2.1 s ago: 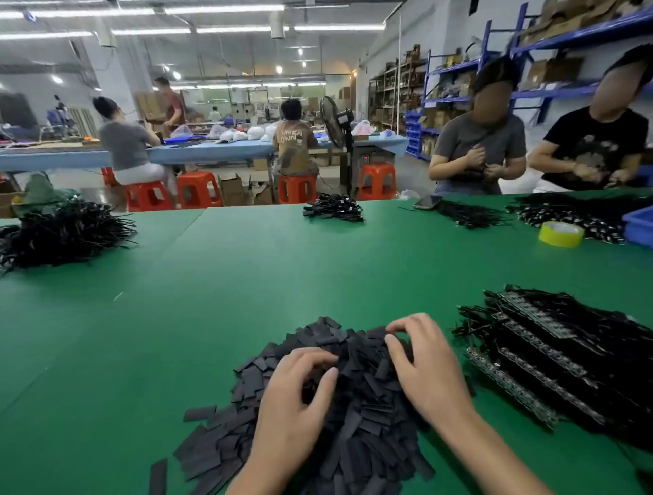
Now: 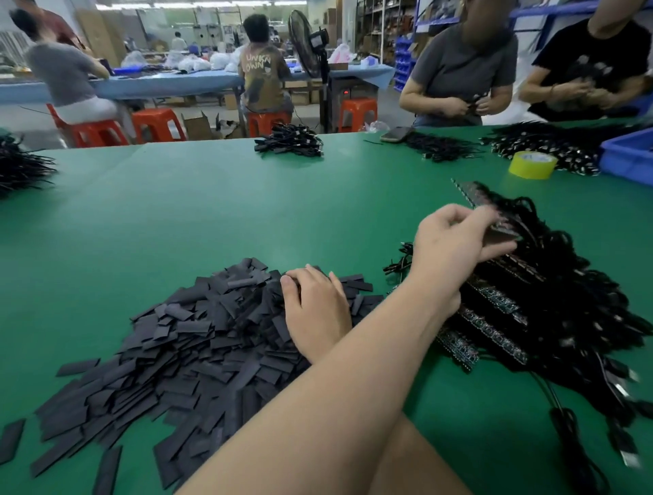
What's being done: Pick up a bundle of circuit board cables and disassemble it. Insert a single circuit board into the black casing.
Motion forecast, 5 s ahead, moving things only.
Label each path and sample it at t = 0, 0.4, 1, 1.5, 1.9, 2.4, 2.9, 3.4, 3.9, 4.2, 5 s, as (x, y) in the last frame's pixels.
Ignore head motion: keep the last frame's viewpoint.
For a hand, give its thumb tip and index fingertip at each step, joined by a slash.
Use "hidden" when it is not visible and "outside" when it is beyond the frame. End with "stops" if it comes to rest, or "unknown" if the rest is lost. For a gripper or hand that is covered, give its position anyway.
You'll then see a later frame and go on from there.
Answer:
circuit board strip with bundled black cables: (531, 245) (417, 200) (123, 480) (236, 412) (241, 413) (238, 427) (222, 449) (340, 417) (319, 450) stops
small circuit board with black USB cable: hidden hidden hidden hidden hidden (215, 364) (196, 355) (203, 349) (210, 328) (269, 220) (250, 324)
left hand: (496, 220)/(484, 229) (365, 141)/(371, 141) (127, 292)/(214, 340) (224, 344)/(224, 349) (232, 344)/(230, 346) (218, 347)/(230, 348) (201, 329)/(211, 335) (208, 325)/(205, 332) (195, 312)/(206, 324) (256, 378)/(236, 368) (232, 354)/(226, 342)

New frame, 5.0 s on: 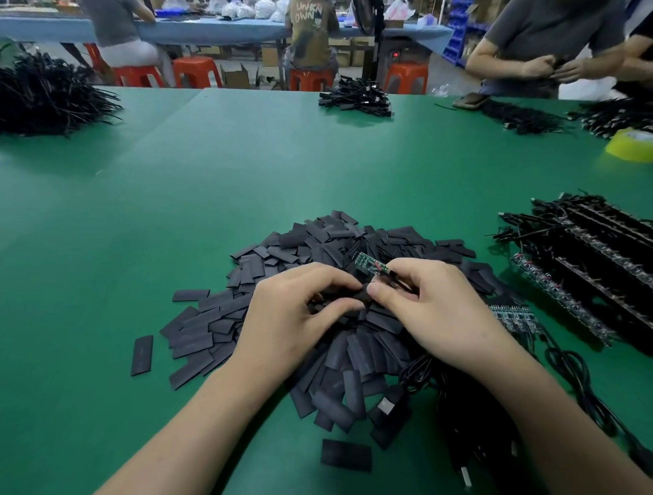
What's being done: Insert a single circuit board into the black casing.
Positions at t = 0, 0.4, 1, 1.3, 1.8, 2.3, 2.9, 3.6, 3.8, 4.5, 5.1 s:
small circuit board with black USB cable: (382, 272) (378, 263) (370, 275) (367, 284) (370, 290) (365, 282) (360, 286) (359, 276) (360, 279) (365, 271) (365, 270)
flat black sleeve casing: (352, 295) (347, 276) (340, 275) (340, 280) (348, 289) (345, 283) (339, 285) (338, 277) (339, 280) (343, 264) (346, 260)
left hand: (361, 300)/(356, 286) (340, 285)/(339, 268) (336, 282)/(334, 268) (339, 282)/(335, 268) (348, 295)/(348, 276) (343, 287)/(345, 272) (348, 288)/(354, 274) (347, 282)/(352, 266) (348, 283)/(354, 267) (338, 275)/(332, 249) (341, 274)/(333, 244)
right hand: (367, 283)/(385, 296) (385, 256)/(386, 284) (379, 268)/(386, 298) (373, 276)/(380, 303) (375, 281)/(378, 306) (375, 285)/(373, 282) (372, 286)/(368, 284) (369, 285)/(370, 272) (368, 284)/(369, 279) (372, 276)/(374, 271) (365, 276)/(368, 268)

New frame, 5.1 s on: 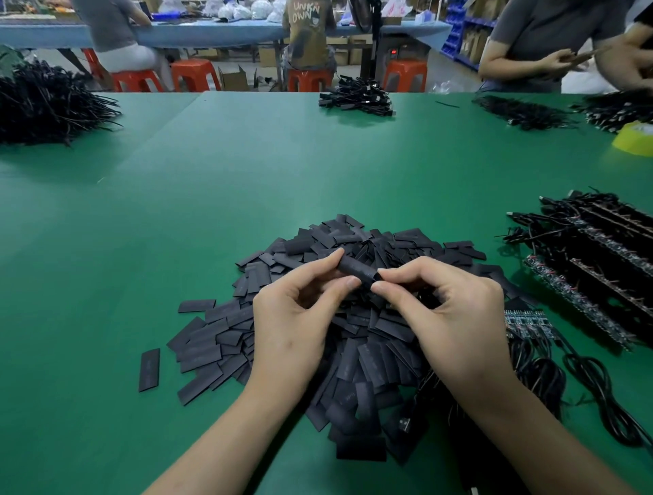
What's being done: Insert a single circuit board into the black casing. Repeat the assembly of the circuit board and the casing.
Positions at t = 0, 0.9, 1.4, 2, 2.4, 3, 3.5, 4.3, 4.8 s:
circuit board strip with bundled black cables: (531, 373) (531, 373) (531, 373) (531, 373) (532, 396) (530, 390) (509, 367) (461, 383) (477, 388)
small circuit board with black USB cable: (377, 279) (380, 283) (383, 168) (384, 209) stops
flat black sleeve casing: (358, 269) (359, 268) (366, 164) (346, 196) stops
left hand: (351, 282)/(342, 251) (348, 276)/(344, 251) (349, 276)/(355, 254) (357, 282)/(365, 266) (364, 290)/(374, 276) (443, 353)/(444, 342) (453, 374)/(484, 351) (418, 317)/(410, 317) (415, 320)/(416, 314)
right hand: (377, 284)/(380, 276) (385, 282)/(374, 275) (387, 161)/(384, 171) (431, 252)/(432, 252) (468, 342)/(477, 301) (473, 320)/(488, 275) (455, 285)/(448, 270) (415, 307)/(409, 297) (421, 311)/(416, 309)

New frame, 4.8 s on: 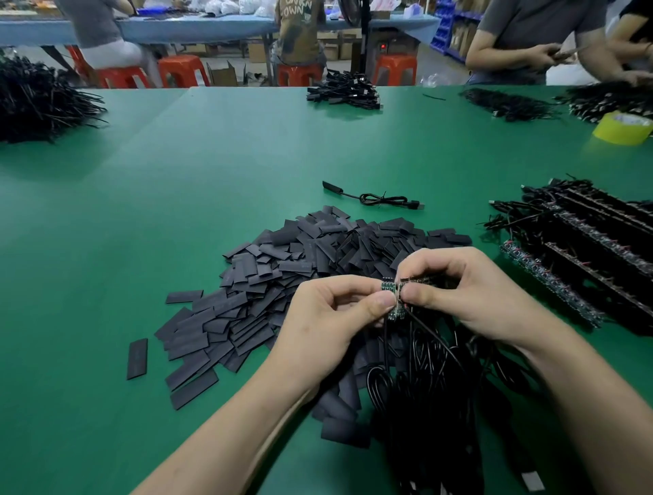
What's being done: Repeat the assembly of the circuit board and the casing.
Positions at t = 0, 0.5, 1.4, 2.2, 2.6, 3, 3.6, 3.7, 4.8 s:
circuit board strip with bundled black cables: (439, 352) (458, 366) stops
small circuit board with black USB cable: (389, 301) (376, 285) (522, 170) (382, 253) (376, 268) (375, 273) (376, 274) stops
flat black sleeve casing: hidden hidden (323, 257) (349, 270) (347, 267) (348, 276) (351, 272) (352, 273) (359, 279)
left hand: (394, 301)/(395, 296) (386, 288)/(374, 283) (318, 261)/(323, 252) (348, 280)/(348, 258) (341, 276)/(343, 257) (344, 286)/(344, 263) (346, 277)/(348, 258) (346, 279)/(350, 259) (355, 283)/(359, 265)
right hand: (398, 291)/(394, 291) (415, 268)/(411, 270) (537, 180)/(510, 198) (391, 253)/(381, 272) (384, 259)/(391, 294) (382, 259)/(382, 292) (383, 268)/(390, 302) (382, 269)/(390, 302) (380, 275)/(385, 286)

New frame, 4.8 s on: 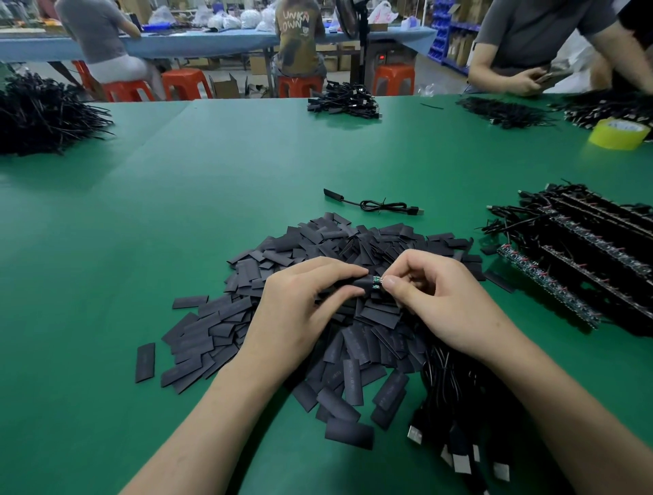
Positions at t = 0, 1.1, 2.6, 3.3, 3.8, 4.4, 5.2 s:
circuit board strip with bundled black cables: (459, 378) (459, 378) (459, 378) (459, 378) (457, 357) (421, 325) (445, 344)
small circuit board with black USB cable: (379, 282) (382, 285) (411, 222) (368, 203) stops
flat black sleeve casing: (360, 283) (367, 286) (386, 195) (325, 200) stops
left hand: (357, 287)/(360, 270) (366, 287)/(367, 272) (368, 273)/(337, 222) (375, 281)/(363, 254) (376, 284)/(370, 266) (375, 286)/(373, 286) (369, 275)/(368, 275)
right hand: (381, 279)/(386, 290) (384, 282)/(382, 292) (420, 227)/(415, 234) (379, 231)/(377, 231) (418, 319)/(422, 289) (381, 281)/(384, 277) (426, 282)/(421, 274)

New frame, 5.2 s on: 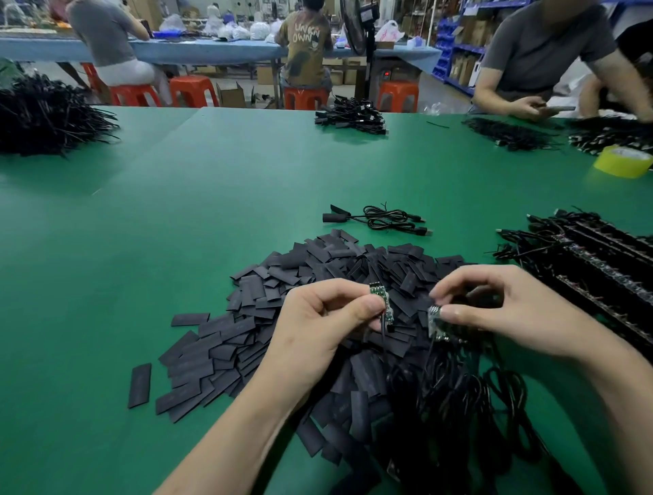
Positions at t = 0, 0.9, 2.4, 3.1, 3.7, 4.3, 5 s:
circuit board strip with bundled black cables: (464, 383) (454, 403) stops
small circuit board with black USB cable: (385, 311) (395, 262) (398, 292) (402, 313) (411, 316) (405, 305) (401, 306)
flat black sleeve casing: hidden hidden (371, 295) (386, 306) (390, 315) (385, 306) (378, 307)
left hand: (383, 304)/(382, 303) (401, 341)/(404, 321) (366, 302)/(366, 285) (375, 310)/(378, 291) (383, 320)/(386, 300) (381, 311)/(383, 294) (384, 311)/(388, 293)
right hand: (441, 312)/(435, 302) (397, 270)/(399, 274) (402, 291)/(418, 326) (403, 313)/(422, 341) (399, 322)/(398, 312) (414, 311)/(415, 305) (416, 307)/(408, 303)

